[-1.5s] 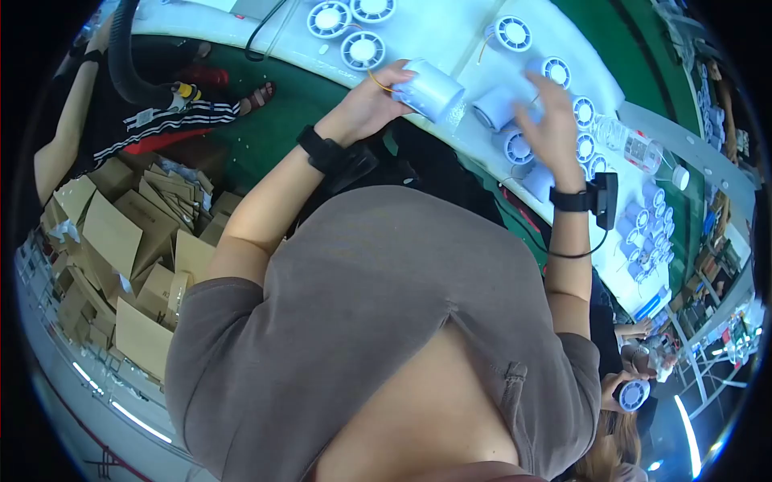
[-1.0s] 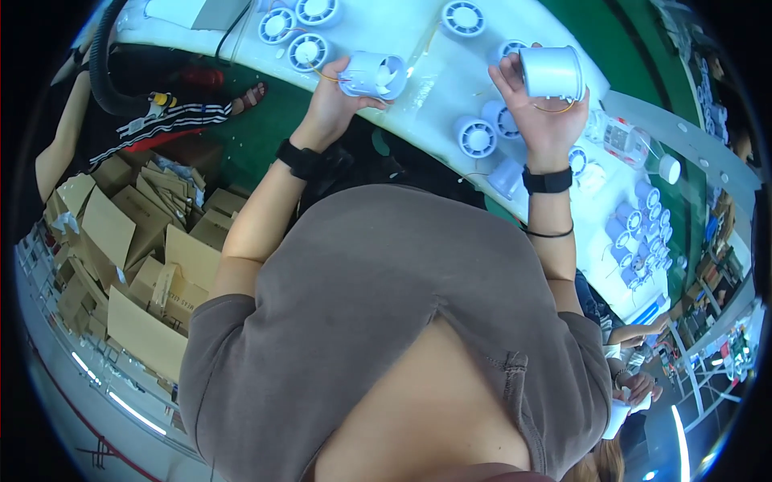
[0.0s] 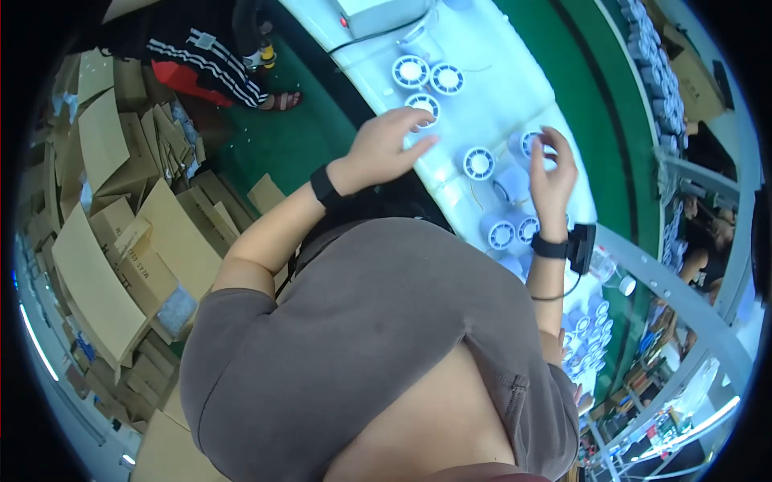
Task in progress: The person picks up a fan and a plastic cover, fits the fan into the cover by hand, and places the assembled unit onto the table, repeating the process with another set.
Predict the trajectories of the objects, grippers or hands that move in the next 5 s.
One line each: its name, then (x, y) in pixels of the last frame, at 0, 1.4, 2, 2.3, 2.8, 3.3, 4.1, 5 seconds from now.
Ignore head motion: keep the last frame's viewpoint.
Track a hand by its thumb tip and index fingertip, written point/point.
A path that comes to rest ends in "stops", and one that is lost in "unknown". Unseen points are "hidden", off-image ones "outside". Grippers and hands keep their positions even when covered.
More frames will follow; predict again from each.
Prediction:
white cylindrical fan: (446, 80) (349, 152) (268, 101) (281, 91) (271, 99) (210, 144) (213, 150) (172, 170)
left hand: (436, 146)/(435, 119) (324, 123)/(336, 109) (235, 105)/(251, 101) (248, 88)/(264, 91) (249, 102)/(240, 76) (191, 139)/(193, 139) (183, 150)/(198, 147) (146, 164)/(159, 162)
right hand: (525, 143)/(538, 124) (306, 157)/(306, 100) (305, 103)/(310, 84) (264, 87)/(277, 72) unknown

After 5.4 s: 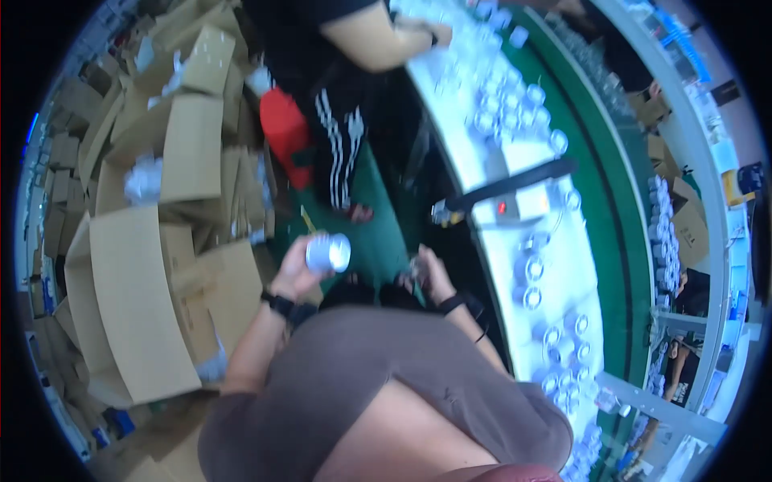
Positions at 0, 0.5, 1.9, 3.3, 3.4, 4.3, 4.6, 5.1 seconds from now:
white cylindrical fan: (327, 253) (401, 250) (442, 276) (453, 289) (454, 289) (484, 274) (594, 269) (581, 259)
clear plastic cover: (416, 270) (470, 262) (454, 277) (460, 289) (460, 289) (488, 275) (594, 269) (581, 259)
left hand: (311, 231)/(327, 233) (397, 237)/(402, 237) (434, 294)/(439, 255) (436, 318)/(452, 270) (437, 320)/(454, 270) (468, 271)/(483, 242) (426, 198)/(430, 197) (465, 79)/(460, 59)
right hand: (424, 243)/(415, 254) (494, 260)/(470, 247) (472, 296)/(456, 253) (474, 306)/(461, 262) (474, 307)/(462, 264) (526, 274)/(513, 254) (590, 261)/(600, 258) (594, 252)/(608, 245)

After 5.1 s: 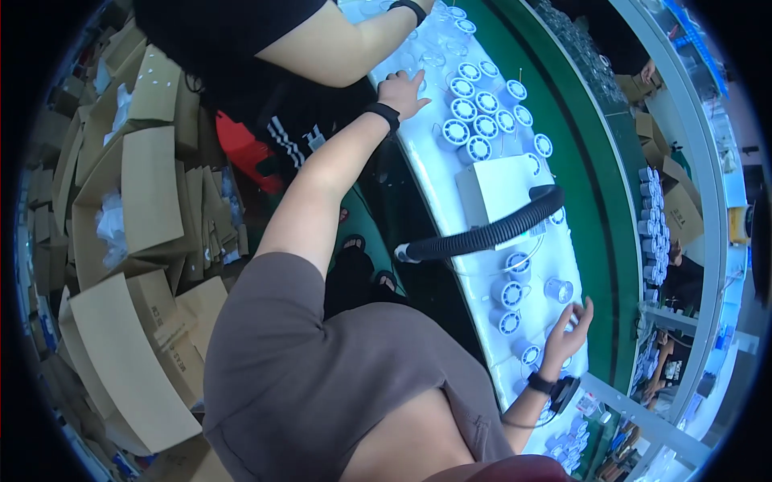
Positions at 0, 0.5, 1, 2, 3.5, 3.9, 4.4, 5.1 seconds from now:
white cylindrical fan: (507, 321) (507, 321) (507, 321) (507, 321) (384, 266) (374, 249) (380, 304) (326, 345)
clear plastic cover: hidden (409, 163) (460, 326) (435, 268) (481, 347) (482, 350) (412, 351) (333, 392)
left hand: (425, 99)/(418, 74) (409, 153)/(420, 135) (471, 339)/(500, 293) (474, 321)/(480, 303) (376, 264)/(396, 273) (365, 247)/(378, 255) (384, 324)/(366, 301) (301, 364)/(310, 349)
right hand: (572, 306)/(588, 297) (534, 285)/(547, 259) (460, 325)/(450, 296) (437, 267)/(442, 261) (500, 338)/(481, 334) (499, 341)/(482, 336) (410, 327)/(391, 328) (314, 378)/(317, 347)

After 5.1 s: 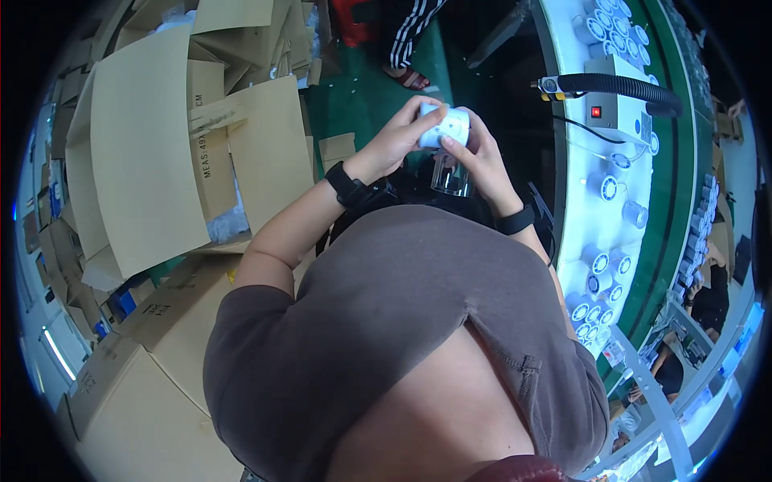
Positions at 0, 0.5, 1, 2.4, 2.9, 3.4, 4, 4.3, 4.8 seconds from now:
white cylindrical fan: (444, 128) (423, 91) (433, 93) (460, 113) (467, 117) (471, 122) (470, 137) (532, 159) (657, 195)
clear plastic cover: (451, 175) (487, 113) (499, 102) (473, 117) (478, 122) (480, 125) (477, 141) (532, 163) (656, 195)
left hand: (440, 108)/(443, 109) (439, 99)/(417, 77) (450, 106)/(432, 74) (427, 75)/(463, 72) (435, 75)/(475, 79) (440, 75)/(482, 84) (434, 95)/(484, 88) (536, 101)/(549, 131) (627, 159)/(613, 151)
right hand: (445, 137)/(449, 112) (520, 101)/(507, 83) (524, 94)/(526, 72) (468, 146)/(483, 89) unknown

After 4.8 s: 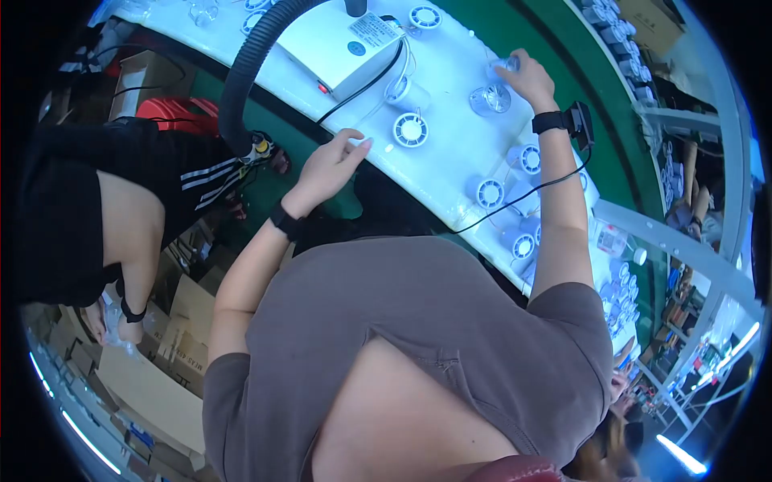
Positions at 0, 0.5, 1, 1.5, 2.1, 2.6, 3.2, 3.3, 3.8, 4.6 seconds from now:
white cylindrical fan: (504, 67) (507, 87) stops
clear plastic cover: (504, 67) (507, 87) stops
white cylindrical fan: (407, 93) (412, 93) (401, 156) (271, 212) (268, 183) (254, 210) (254, 263) (257, 265) (230, 241) (231, 292)
clear plastic cover: hidden hidden hidden hidden hidden hidden (206, 13) (208, 16) (187, 264) (253, 195)
left hand: (362, 143)/(357, 141) (382, 113)/(375, 120) (355, 140)/(378, 159) (250, 213)/(268, 214) (254, 184)/(242, 177) (248, 220)/(228, 203) (230, 266)/(241, 261) (233, 271)/(244, 265) (205, 245)/(219, 242) (209, 292)/(221, 288)
right hand: (499, 66)/(516, 53) (413, 102)/(420, 86) (400, 170)/(403, 132) (333, 262)/(324, 241) (349, 253)/(347, 235) (250, 144)/(240, 113) (210, 17)/(202, 6) (213, 18)/(204, 7) (179, 270)/(169, 212) (261, 181)/(252, 188)

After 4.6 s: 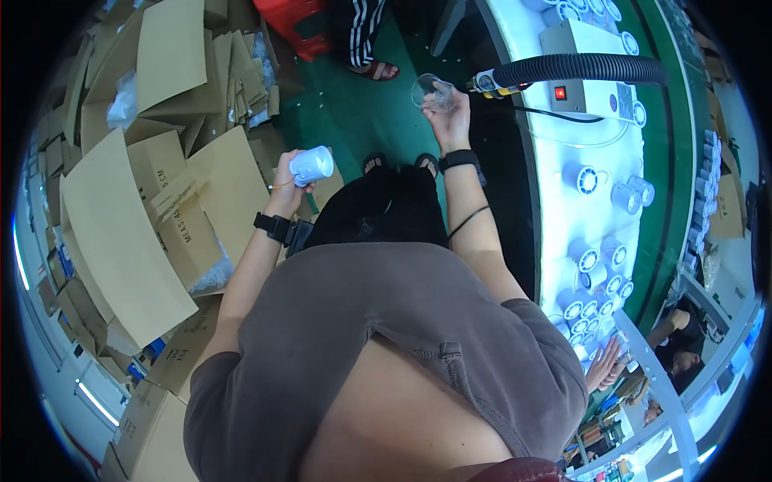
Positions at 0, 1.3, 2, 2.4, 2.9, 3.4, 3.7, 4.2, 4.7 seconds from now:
white cylindrical fan: (311, 165) (389, 153) (396, 183) (402, 194) (405, 195) (403, 186) (494, 173) (626, 146) (624, 158)
clear plastic cover: (433, 94) (411, 175) (399, 199) (404, 209) (409, 206) (408, 195) (501, 179) (627, 147) (624, 158)
white cylindrical fan: (637, 114) (637, 114) (637, 114) (637, 114) (637, 114) (637, 114) (637, 114) (637, 114) (672, 135)
left hand: (294, 147)/(311, 154) (356, 142)/(377, 142) (336, 178)/(377, 175) (336, 195)/(376, 187) (347, 190)/(387, 190) (364, 168)/(414, 160) (467, 124)/(482, 143) (514, 111)/(506, 120) (552, 145)/(539, 141)
right hand: (458, 91)/(435, 87) (402, 211)/(421, 157) (383, 255)/(398, 193) (386, 265)/(404, 202) (389, 263)/(404, 213) (380, 247)/(407, 203) (525, 211)/(539, 176) (640, 147)/(655, 134) (675, 137)/(675, 126)

